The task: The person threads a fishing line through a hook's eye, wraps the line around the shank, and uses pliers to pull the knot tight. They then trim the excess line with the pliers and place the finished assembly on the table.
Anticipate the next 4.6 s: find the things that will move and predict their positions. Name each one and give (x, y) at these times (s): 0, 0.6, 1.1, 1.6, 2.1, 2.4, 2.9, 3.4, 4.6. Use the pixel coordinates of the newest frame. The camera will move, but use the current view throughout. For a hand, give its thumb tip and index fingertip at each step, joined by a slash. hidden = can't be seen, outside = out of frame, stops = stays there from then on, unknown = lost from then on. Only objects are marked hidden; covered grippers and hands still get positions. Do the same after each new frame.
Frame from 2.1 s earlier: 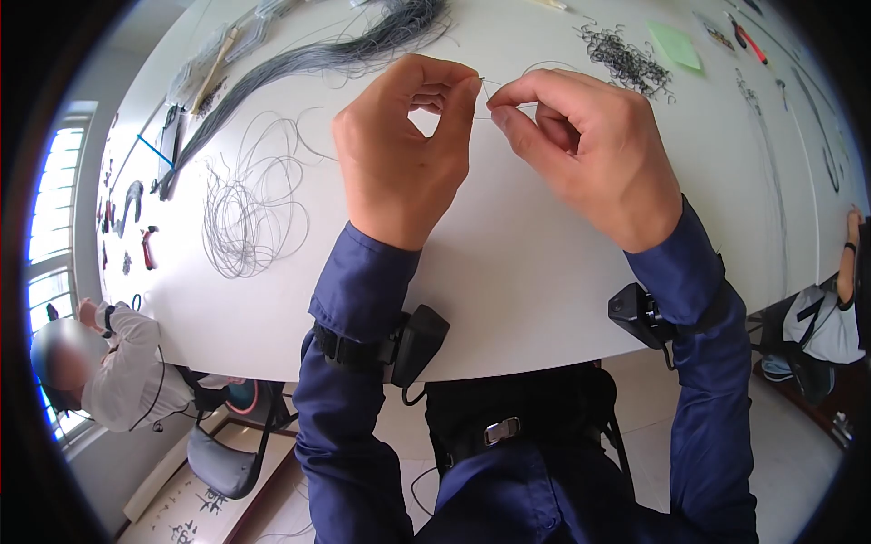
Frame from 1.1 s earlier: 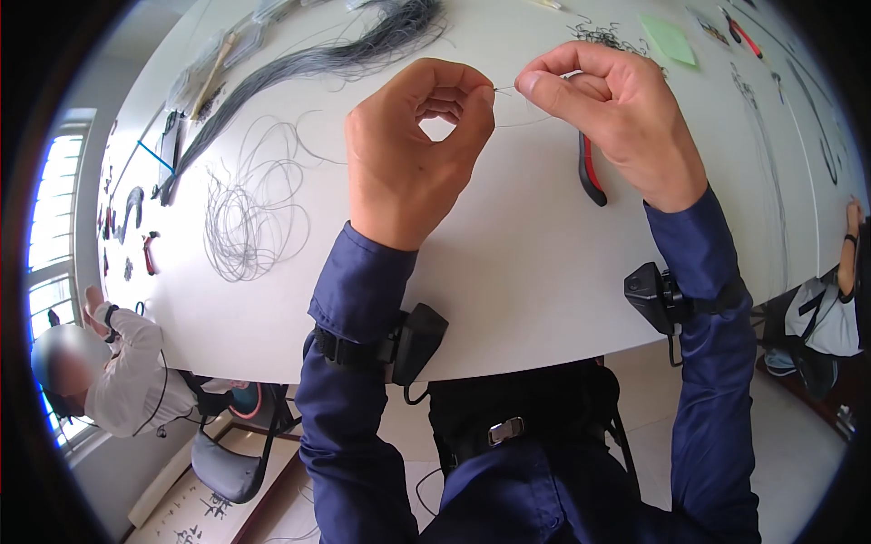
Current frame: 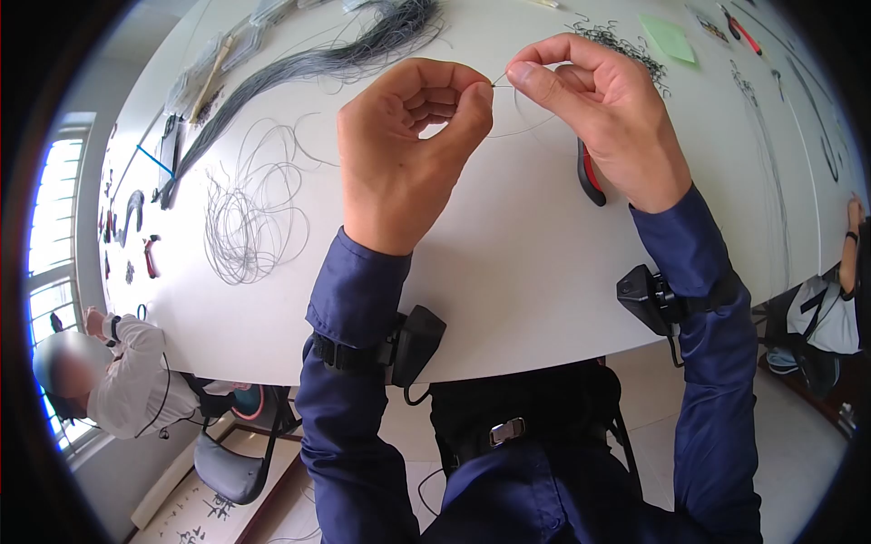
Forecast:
small black fishing hook: (493, 86) (496, 103) (516, 103) (492, 84) (492, 93) (520, 109) (505, 88) (512, 104) (495, 77)
thin gray fishing line strand: (506, 86) (508, 126) (522, 131) (500, 94) (498, 116) (526, 125) (506, 123) (518, 121) (497, 124)
left hand: (487, 91)/(479, 86) (488, 112)/(480, 106) (503, 115)/(499, 101) (480, 95)/(472, 83) (482, 98)/(474, 93) (503, 116)/(498, 104) (491, 101)/(483, 87) (499, 110)/(488, 108) (481, 90)/(474, 84)
right hand: (520, 78)/(517, 78) (516, 104)/(522, 97) (519, 88)/(511, 100) (508, 111)/(508, 114) (523, 110)/(520, 98) (526, 92)/(523, 92) (514, 105)/(511, 104) (529, 97)/(532, 93) (508, 113)/(504, 118)

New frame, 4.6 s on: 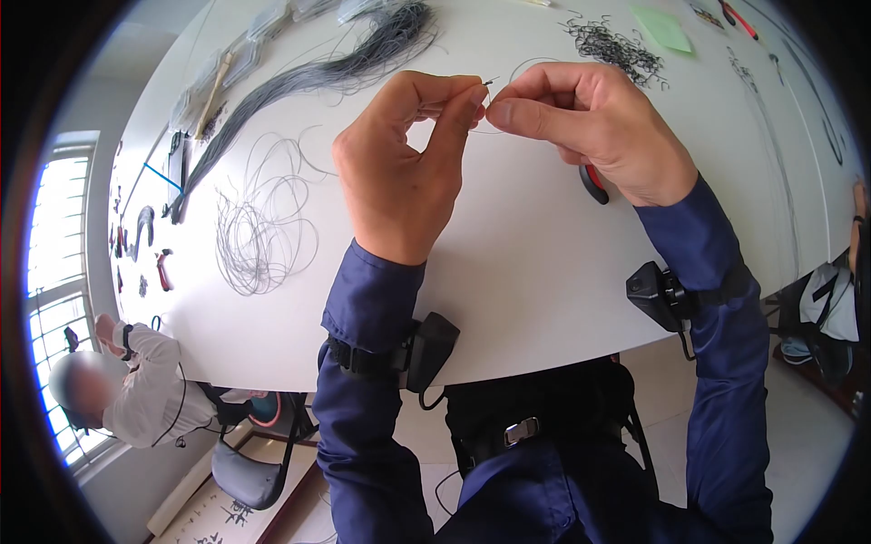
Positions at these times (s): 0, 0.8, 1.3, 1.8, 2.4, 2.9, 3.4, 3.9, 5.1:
small black fishing hook: (487, 83) (523, 113) (493, 93) (531, 120) (494, 93) (533, 125) (519, 107) (505, 98) (477, 77)
thin gray fishing line strand: (491, 129) (530, 137) (500, 140) (534, 152) (515, 154) (536, 170) (529, 162) (523, 160) (507, 141)
left hand: (474, 97)/(467, 91) (502, 123)/(498, 115) (479, 106)/(472, 101) (507, 130)/(501, 124) (481, 108)/(474, 101) (509, 136)/(504, 127) (507, 121)/(499, 114) (491, 111)/(485, 98) (472, 89)/(463, 87)
right hand: (501, 118)/(499, 123) (518, 99)/(512, 110) (510, 117)/(511, 117) (524, 100)/(517, 112) (510, 117)/(511, 116) (517, 102)/(517, 123) (522, 103)/(518, 127) (517, 93)/(512, 111) (505, 98)/(508, 104)

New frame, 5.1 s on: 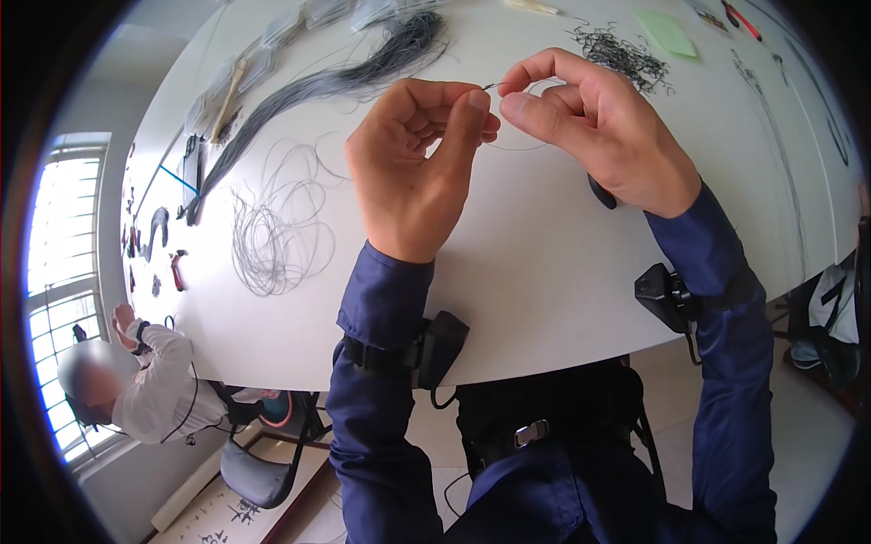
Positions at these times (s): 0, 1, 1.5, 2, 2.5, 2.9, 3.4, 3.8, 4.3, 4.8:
small black fishing hook: (487, 87) (460, 79) (484, 91) (535, 128) (517, 108) (500, 105) (529, 121) (504, 102) (536, 128) (514, 108)
thin gray fishing line strand: (517, 148) (484, 88) (491, 109) (543, 145) (528, 151) (504, 141) (537, 142) (509, 145) (538, 144) (520, 147)
left hand: (483, 98)/(475, 96) (458, 86)/(449, 88) (475, 100)/(466, 99) (519, 138)/(515, 130) (506, 121)/(499, 117) (486, 115)/(478, 115) (512, 132)/(508, 126) (489, 117)/(483, 110) (516, 137)/(506, 133) (495, 121)/(488, 119)
right hand: (514, 107)/(518, 112) (511, 100)/(513, 95) (514, 121)/(523, 118) (533, 99)/(530, 118) (519, 111)/(519, 131) (516, 122)/(523, 126) (526, 107)/(525, 122) (515, 123)/(511, 127) (525, 103)/(518, 107) (519, 115)/(516, 124)

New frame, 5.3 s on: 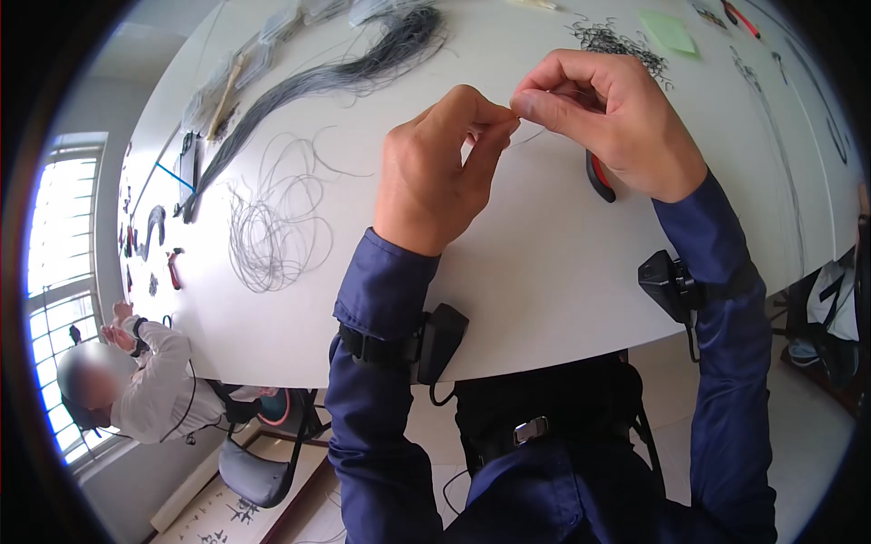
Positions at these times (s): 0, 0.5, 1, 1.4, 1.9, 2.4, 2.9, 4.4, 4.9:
small black fishing hook: (519, 118) (538, 123) (485, 88) (430, 71) (407, 84) (390, 76) (384, 70) (445, 85) (446, 90)
thin gray fishing line strand: (528, 137) (532, 79) (494, 114) (468, 101) (484, 68) (497, 120) (479, 97) (502, 150) (506, 155)
red and black flat-nose pliers: (597, 173) (597, 173) (597, 173) (597, 173) (597, 173) (597, 173) (597, 173) (508, 115) (510, 118)
left hand: (507, 125)/(496, 121) (520, 135)/(510, 128) (477, 92)/(477, 91) (418, 80)/(433, 80) (391, 92)/(404, 95) (371, 86)/(394, 84) (370, 80)/(388, 82) (431, 85)/(440, 90) (428, 86)/(442, 89)
right hand: (523, 105)/(524, 103) (526, 101)/(528, 125) (503, 121)/(506, 132) (487, 148)/(504, 168) (602, 43)/(646, 104) (569, 161)/(596, 178) (619, 157)/(638, 150) (515, 127)/(530, 134) (515, 132)/(535, 139)

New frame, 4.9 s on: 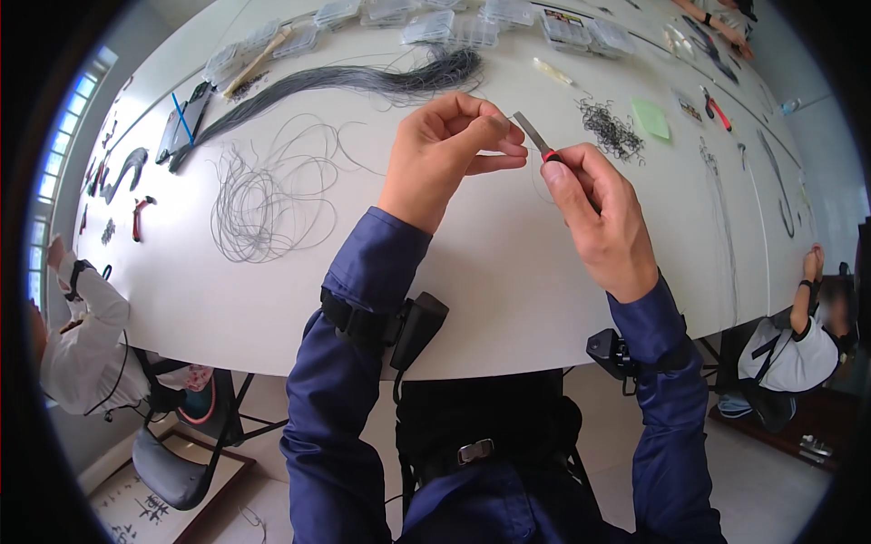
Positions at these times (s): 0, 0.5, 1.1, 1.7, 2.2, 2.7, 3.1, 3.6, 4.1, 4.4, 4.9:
small black fishing hook: (506, 124) (502, 126) (503, 125) (490, 118) (494, 125) (495, 129) (500, 133) (487, 95) (529, 127) (538, 137) (542, 139)
thin gray fishing line strand: (535, 184) (534, 179) (518, 132) (532, 110) (590, 116) (590, 123) (591, 130) (571, 170) (543, 173) (546, 178) (550, 172)
red and black flat-nose pliers: (550, 158) (544, 160) (544, 159) (615, 146) (742, 186) (792, 221) (807, 239) (748, 244) (585, 119) stops
left hand: (496, 116)/(502, 122) (494, 121)/(502, 127) (491, 118)/(505, 126) (478, 118)/(489, 125) (480, 123)/(491, 130) (478, 125)/(492, 131) (484, 126)/(496, 134) (485, 98)/(488, 104) (520, 127)/(519, 130) (526, 138)/(526, 142) (532, 142)/(529, 141)
right hand: (550, 168)/(555, 178) (545, 170)/(550, 183) (543, 168)/(548, 181) (617, 150)/(609, 168) (747, 172)/(733, 178) (795, 207)/(786, 213) (812, 223)/(804, 226) (758, 244)/(738, 237) (558, 137)/(560, 131) stops

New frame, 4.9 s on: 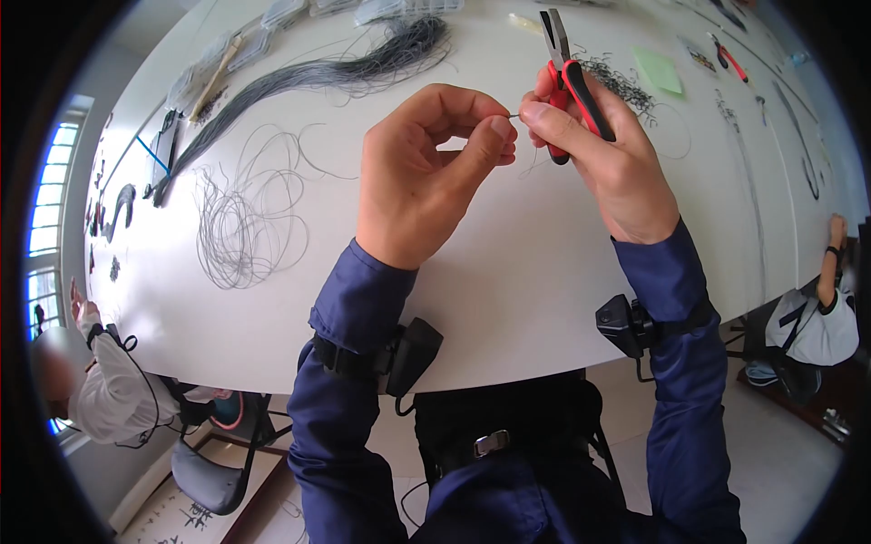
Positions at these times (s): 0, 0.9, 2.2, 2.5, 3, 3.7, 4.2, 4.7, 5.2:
small black fishing hook: (514, 116) (513, 113) (519, 113) (515, 121) (514, 118) (513, 121) (468, 101) (446, 94) (451, 99)
thin gray fishing line strand: (529, 156) (518, 163) (693, 134) (693, 133) (693, 133) (518, 138) (500, 132) (477, 113) (478, 120)
red and black flat-nose pliers: (568, 82) (554, 91) (569, 82) (561, 87) (558, 86) (559, 86) (541, 87) (518, 121) (517, 124)
left hand: (501, 122)/(500, 119) (500, 115)/(502, 112) (503, 123)/(507, 112) (506, 127)/(505, 115) (506, 127)/(501, 116) (502, 124)/(496, 113) (453, 98)/(451, 104) (435, 93)/(431, 95) (440, 98)/(434, 100)
right hand: (534, 110)/(536, 103) (536, 110)/(518, 102) (536, 111)/(533, 98) (531, 114)/(525, 105) (533, 121)/(524, 101) (532, 121)/(526, 102) (531, 107)/(537, 108) (504, 139)/(517, 127) (504, 141)/(520, 125)

